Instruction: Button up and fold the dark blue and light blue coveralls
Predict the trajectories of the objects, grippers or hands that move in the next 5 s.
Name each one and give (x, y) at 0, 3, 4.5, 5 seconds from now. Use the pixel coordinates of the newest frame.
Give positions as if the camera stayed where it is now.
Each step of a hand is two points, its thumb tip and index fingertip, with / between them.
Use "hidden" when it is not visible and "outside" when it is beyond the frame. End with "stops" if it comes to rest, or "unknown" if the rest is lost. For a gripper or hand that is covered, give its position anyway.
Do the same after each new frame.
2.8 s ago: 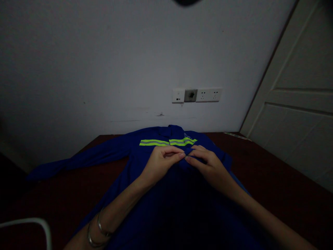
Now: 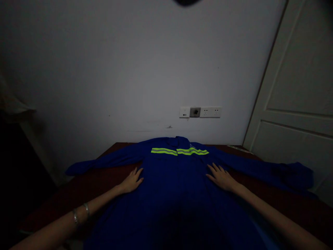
left hand: (143, 178)/(143, 169) (124, 200)/(122, 199) unknown
right hand: (207, 175)/(208, 166) (252, 231)/(246, 218) unknown

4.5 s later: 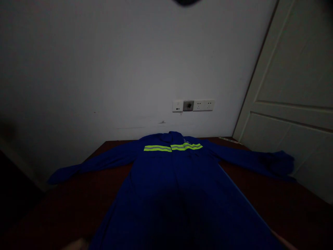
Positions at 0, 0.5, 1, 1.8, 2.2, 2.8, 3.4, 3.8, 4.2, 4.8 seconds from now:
dark blue coveralls with reflective stripe: hidden (174, 178) (174, 178) (171, 173) (171, 172) (171, 172) (172, 170) (171, 169) (171, 168) (171, 165)

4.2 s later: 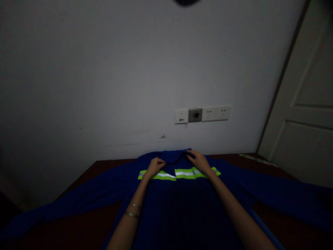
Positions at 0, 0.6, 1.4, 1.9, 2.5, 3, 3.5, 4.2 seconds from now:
left hand: (165, 164)/(166, 163) (159, 152)/(159, 154) (159, 161)/(160, 158) (153, 159)/(155, 157) (157, 158)/(157, 158) (163, 158)/(160, 158) (165, 157)/(163, 160) (160, 158)/(163, 153)
right hand: (188, 156)/(185, 151) (187, 148)/(186, 148) (191, 146)/(190, 146) (193, 149)/(190, 146) (194, 151)/(189, 144) (194, 152)/(190, 148) (175, 156)/(172, 151) (181, 155)/(178, 151)

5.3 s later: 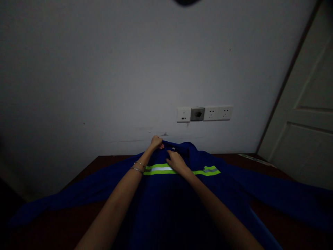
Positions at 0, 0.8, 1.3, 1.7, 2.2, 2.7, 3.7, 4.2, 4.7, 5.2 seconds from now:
left hand: (163, 142)/(165, 144) (178, 147)/(180, 153) (175, 140)/(175, 142) (177, 139)/(177, 140) (167, 147)/(170, 149) (163, 149)/(165, 149) (167, 147)/(164, 144) (161, 151)/(158, 153) (163, 147)/(160, 151) (164, 150)/(163, 148)
right hand: (168, 158)/(167, 153) (189, 147)/(187, 149) (189, 149)/(189, 149) (185, 152)/(190, 148) (194, 143)/(192, 146) (188, 145)/(190, 146) (185, 146)/(188, 146) (186, 150)/(186, 147) (188, 146)/(187, 148) (188, 147)/(187, 145)

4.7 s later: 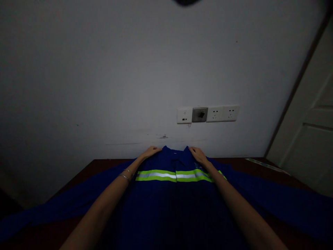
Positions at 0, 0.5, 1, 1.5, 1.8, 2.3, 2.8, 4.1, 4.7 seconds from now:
left hand: (162, 151)/(158, 155) (163, 154)/(162, 151) (163, 149)/(163, 148) (163, 155)/(159, 149) (165, 152)/(163, 150) (166, 149)/(169, 146) (165, 144)/(168, 139) (163, 144)/(168, 144) (164, 144)/(167, 142)
right hand: (189, 149)/(189, 151) (190, 150)/(188, 148) (189, 148)/(186, 147) (187, 155)/(188, 153) (186, 153)/(186, 150) (186, 149)/(183, 148) (187, 143)/(186, 139) (166, 154)/(166, 152) (172, 156)/(172, 152)

